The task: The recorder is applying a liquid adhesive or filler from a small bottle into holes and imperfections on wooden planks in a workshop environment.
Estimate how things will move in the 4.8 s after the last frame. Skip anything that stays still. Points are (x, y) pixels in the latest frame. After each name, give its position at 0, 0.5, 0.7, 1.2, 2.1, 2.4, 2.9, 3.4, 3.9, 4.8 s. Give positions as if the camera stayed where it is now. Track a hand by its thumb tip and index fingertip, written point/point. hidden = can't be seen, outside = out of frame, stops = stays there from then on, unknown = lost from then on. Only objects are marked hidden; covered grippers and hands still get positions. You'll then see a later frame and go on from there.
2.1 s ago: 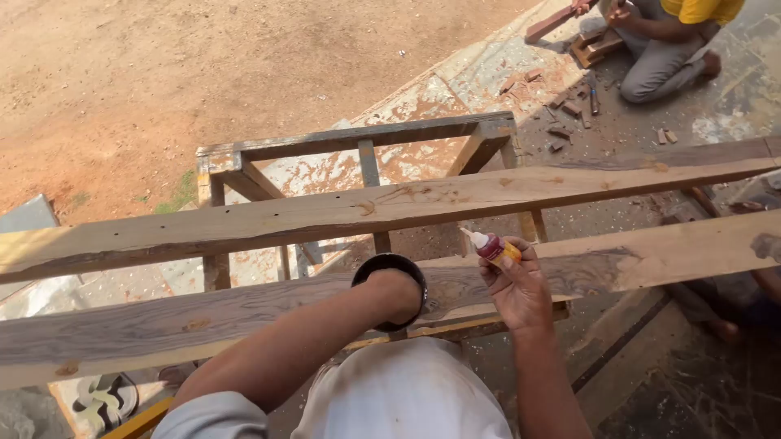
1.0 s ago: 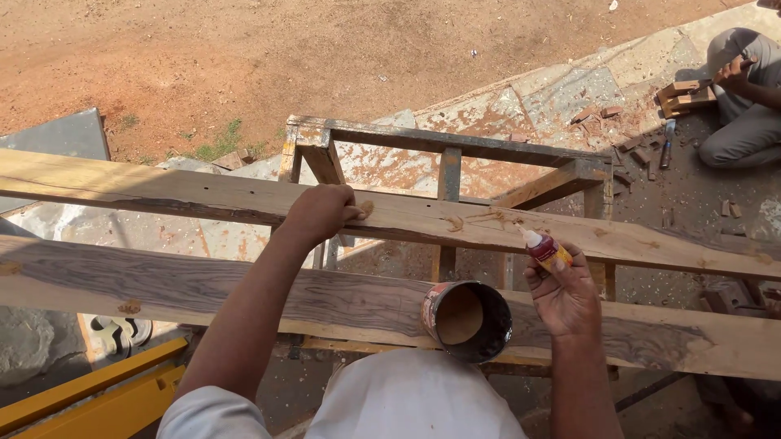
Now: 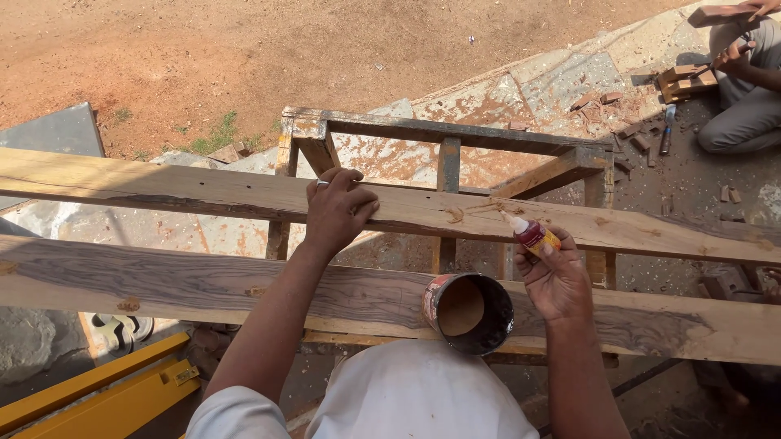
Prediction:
small maroon and yellow glue bottle: (536, 238) (530, 230) (520, 228) (460, 204) (428, 199) (427, 199) (428, 202) (466, 198) (476, 196) (497, 203)
left hand: (375, 208)/(373, 203) (368, 195)/(361, 190) (373, 204)/(361, 189) (360, 206)/(361, 196) (362, 210)/(364, 198) (361, 210)/(366, 200) (362, 210)/(366, 199) (368, 224)/(360, 206) (375, 228)/(368, 201) (398, 234)/(375, 198)
right hand: (546, 246)/(549, 228) (539, 238)/(543, 220) (531, 235)/(532, 218) (466, 204)/(468, 188) (427, 208)/(432, 189) (427, 208)/(431, 190) (429, 211)/(433, 192) (470, 203)/(474, 184) (482, 201)/(487, 183) (504, 208)/(509, 191)

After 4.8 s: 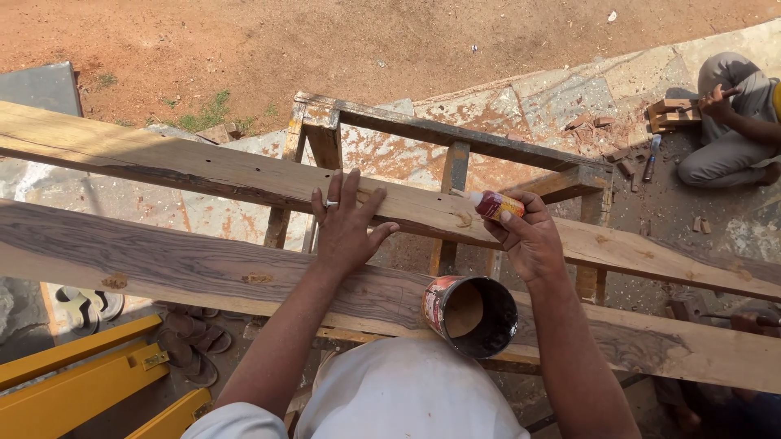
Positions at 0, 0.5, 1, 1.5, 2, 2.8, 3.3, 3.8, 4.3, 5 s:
small maroon and yellow glue bottle: (498, 207) (503, 208) (509, 207) (513, 208) (492, 205) (481, 203) (493, 209) (498, 207) (505, 209) (508, 210)
left hand: (396, 228)/(376, 189) (393, 231)/(368, 182) (393, 237)/(368, 189) (400, 232)/(362, 184) (407, 242)/(377, 191) (414, 252)/(383, 202) (431, 239)/(400, 187) (425, 249)/(397, 195) (433, 241)/(403, 188) (430, 261)/(419, 212)
right hand: (505, 213)/(511, 196) (511, 213)/(515, 196) (515, 212)/(520, 196) (518, 213)/(523, 198) (499, 210)/(504, 195) (483, 210)/(491, 194) (496, 212)/(503, 197) (503, 212)/(509, 197) (510, 213)/(517, 199) (513, 214)/(520, 200)

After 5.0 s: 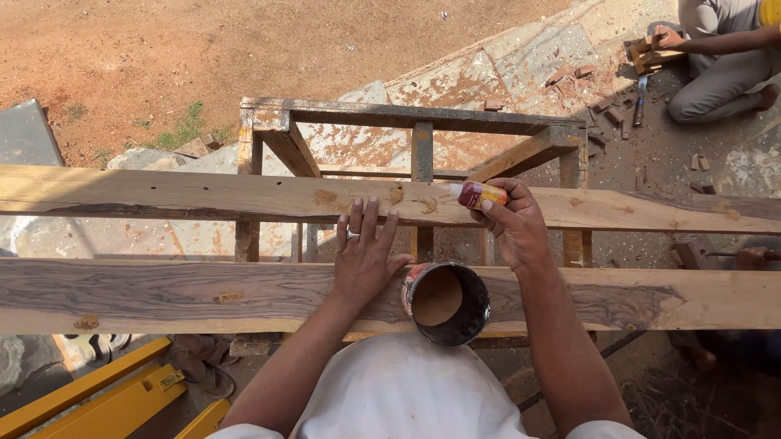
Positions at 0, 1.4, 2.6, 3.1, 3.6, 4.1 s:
left hand: (413, 258)/(393, 211) (419, 236)/(388, 185) (423, 235)/(405, 187) (407, 251)/(387, 202) (411, 239)/(391, 191) (412, 226)/(383, 176)

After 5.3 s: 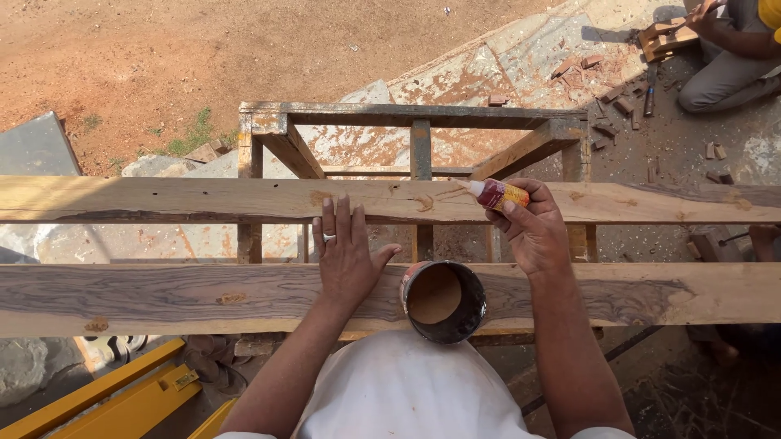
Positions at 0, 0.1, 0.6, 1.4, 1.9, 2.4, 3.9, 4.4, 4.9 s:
small maroon and yellow glue bottle: (500, 196) (504, 197) (504, 194) (518, 211) stops
left hand: (399, 251)/(360, 207) (384, 251)/(335, 212) (398, 229)/(365, 186) (431, 296)/(430, 292) (380, 192)/(376, 192) (379, 193)/(376, 191) (386, 197)/(383, 184) (382, 194)/(383, 194) (386, 197)/(381, 198)
right hand: (510, 202)/(515, 183) (511, 202)/(515, 184) (512, 199)/(517, 180) (527, 216)/(533, 197) (535, 217)/(541, 197) (533, 216)/(539, 197) stops

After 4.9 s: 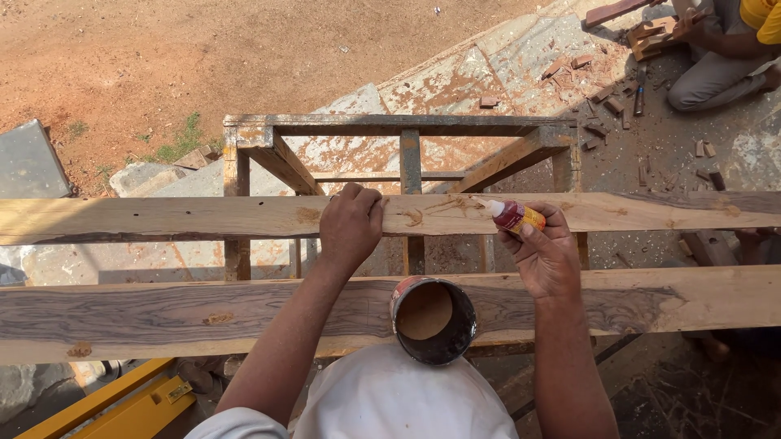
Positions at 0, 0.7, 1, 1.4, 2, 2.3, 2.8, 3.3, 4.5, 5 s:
small maroon and yellow glue bottle: (517, 218) (517, 218) (508, 218) (465, 209) (438, 203) (436, 203) (437, 203) (447, 199) (467, 202) (479, 201)
left hand: (379, 204)/(374, 206) (380, 198)/(375, 195) (378, 201)/(376, 192) (371, 200)/(371, 190) (361, 213)/(361, 207) (363, 212)/(362, 205) (364, 212)/(363, 205) (367, 221)/(359, 204) (403, 230)/(383, 195) (393, 236)/(366, 195)
right hand: (528, 224)/(532, 205) (526, 223)/(531, 205) (519, 224)/(523, 206) (474, 214)/(478, 197) (438, 211)/(444, 192) (435, 211)/(443, 191) (436, 210)/(444, 191) (447, 207)/(455, 189) (472, 209)/(478, 190) (484, 209)/(490, 191)

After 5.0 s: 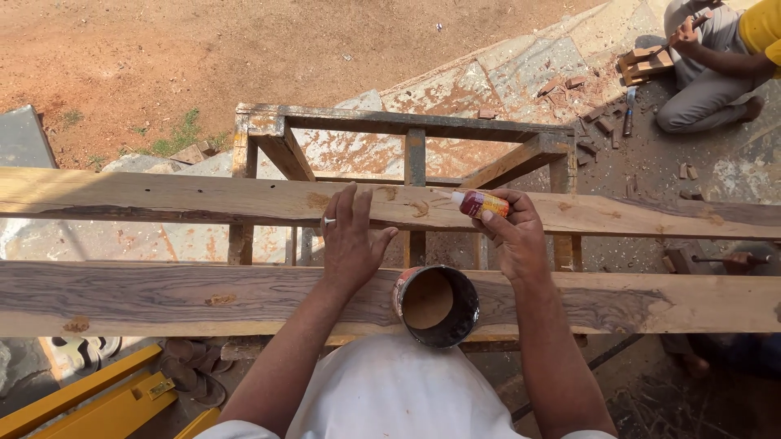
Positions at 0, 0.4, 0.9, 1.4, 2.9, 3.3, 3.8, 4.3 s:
small maroon and yellow glue bottle: (482, 205) (535, 224) (574, 264) (529, 249) (512, 247) (515, 248) (502, 245) (526, 239)
open tin can of sawdust: (436, 305) (436, 305) (457, 291) (266, 260) (117, 294) stops
left hand: (395, 235)/(372, 192) (448, 305)/(453, 299) (418, 269)/(418, 263) (289, 250)/(287, 243) (230, 238)/(223, 245) (357, 186)/(349, 184) (354, 188)/(342, 184) (211, 256)/(197, 255)
right hand: (487, 212)/(494, 195) (545, 233)/(552, 214) (583, 277)/(593, 259) (538, 259)/(546, 245) (523, 257)/(531, 234) (525, 259)/(534, 238) (510, 256)/(518, 234) (536, 248)/(543, 235)

